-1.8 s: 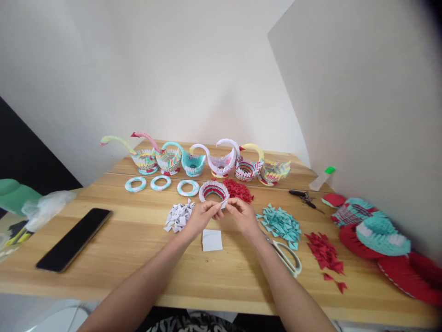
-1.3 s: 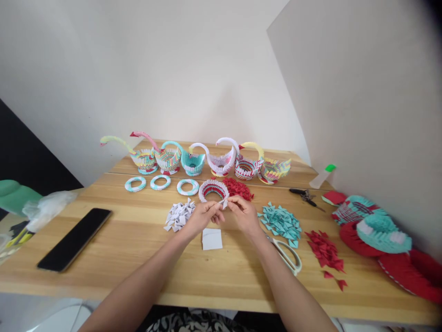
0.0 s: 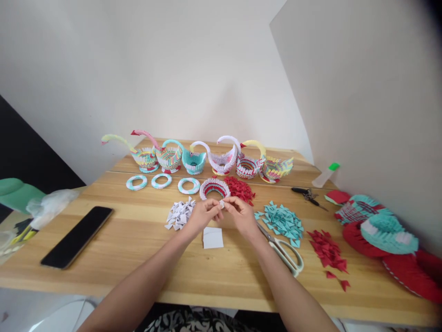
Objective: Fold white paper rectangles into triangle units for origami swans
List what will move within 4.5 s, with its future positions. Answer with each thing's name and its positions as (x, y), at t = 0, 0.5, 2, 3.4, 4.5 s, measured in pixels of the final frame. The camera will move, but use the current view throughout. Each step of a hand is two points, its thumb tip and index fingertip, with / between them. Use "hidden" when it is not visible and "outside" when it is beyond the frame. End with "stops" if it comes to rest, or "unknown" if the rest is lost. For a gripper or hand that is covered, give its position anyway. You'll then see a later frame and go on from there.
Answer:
cream-handled scissors: (284, 252) (284, 252) (284, 252) (274, 247) (245, 246)
left hand: (226, 206)/(222, 211) (223, 204)/(222, 205) (221, 205)/(223, 208) (217, 203)/(221, 203) (215, 208)/(219, 209)
right hand: (224, 204)/(222, 203) (228, 205)/(221, 205) (226, 205)/(224, 208) (279, 255)/(275, 246) (254, 256)/(245, 243)

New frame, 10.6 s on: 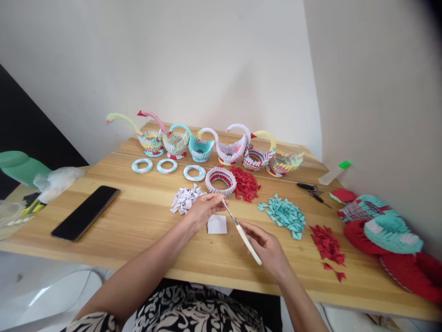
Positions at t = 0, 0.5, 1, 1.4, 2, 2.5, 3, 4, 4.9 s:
cream-handled scissors: (243, 233) (239, 230) (246, 233) (246, 233) (244, 231) (245, 233) (238, 229) (277, 229) (277, 229)
right hand: (244, 235)/(237, 225) (245, 235)/(239, 221) (250, 239)/(243, 226) (250, 238)/(243, 226) (248, 234)/(240, 223) (248, 238)/(241, 227) (246, 234)/(239, 222) (229, 202)/(227, 204) (231, 199)/(229, 201)

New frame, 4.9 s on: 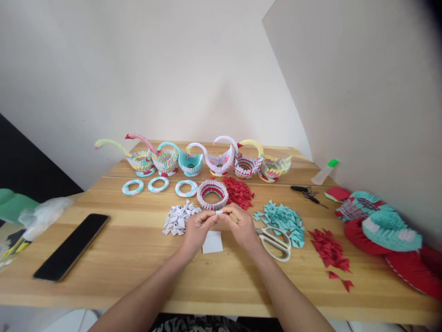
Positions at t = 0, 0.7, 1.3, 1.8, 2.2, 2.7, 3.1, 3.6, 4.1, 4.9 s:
small folded white paper triangle: (219, 213) (221, 218) (198, 205) hidden hidden hidden hidden hidden hidden hidden
white paper rectangle: (212, 242) (212, 242) (212, 242) (211, 241) (211, 240) (208, 216) (223, 215) (220, 222) (217, 220) (215, 212)
left hand: (217, 216)/(219, 220) (217, 217)/(218, 223) (198, 206)/(200, 209) (176, 213)/(176, 214) (180, 221)/(180, 223) (203, 217)/(202, 220) (220, 216)/(221, 217) (221, 219)/(219, 225) (220, 218)/(216, 223) (216, 213)/(212, 221)
right hand: (221, 215)/(220, 216) (227, 216)/(224, 220) (221, 217)/(217, 216) (213, 257)/(205, 241) (213, 252)/(204, 240) (213, 227)/(211, 210) (224, 213)/(220, 206) (224, 216)/(220, 205) (226, 215)/(221, 204) (222, 218)/(219, 219)

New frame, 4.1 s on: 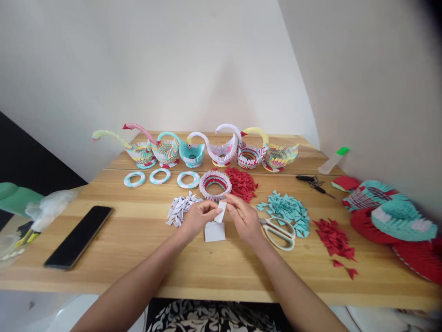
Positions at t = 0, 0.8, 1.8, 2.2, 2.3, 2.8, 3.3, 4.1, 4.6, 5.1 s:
white paper rectangle: (220, 211) (218, 203) (218, 204) (219, 201) (219, 201) (220, 209) (216, 212) (220, 212) (226, 210) (222, 205)
right hand: (230, 206)/(224, 195) (225, 209)/(222, 210) (226, 204)/(227, 203) (223, 209)/(221, 199) (222, 210)/(220, 201) (225, 207)/(224, 206) (228, 209)/(218, 212) (223, 208)/(223, 216) (231, 202)/(227, 209) (227, 204)/(226, 212)

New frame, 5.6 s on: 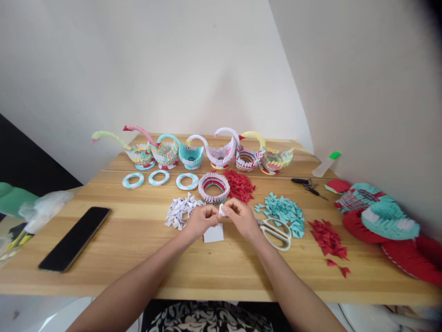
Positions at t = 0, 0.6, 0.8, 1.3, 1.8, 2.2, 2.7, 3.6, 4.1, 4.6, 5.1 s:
left hand: (221, 217)/(217, 220) (219, 217)/(216, 220) (219, 218)/(216, 222) (218, 210)/(214, 215) (217, 201)/(219, 214) (219, 206)/(217, 212) (221, 206)/(218, 212) (218, 204)/(213, 213) (220, 208)/(215, 216) (218, 211)/(219, 215) (220, 213)/(218, 218)
right hand: (223, 207)/(226, 212) (223, 207)/(223, 207) (219, 211)/(222, 213) (224, 205)/(223, 211) (228, 208)/(223, 209) (225, 203)/(221, 202) (224, 205)/(223, 212) (225, 206)/(222, 206) (224, 211)/(219, 214) (224, 208)/(222, 210) (220, 211)/(216, 206)

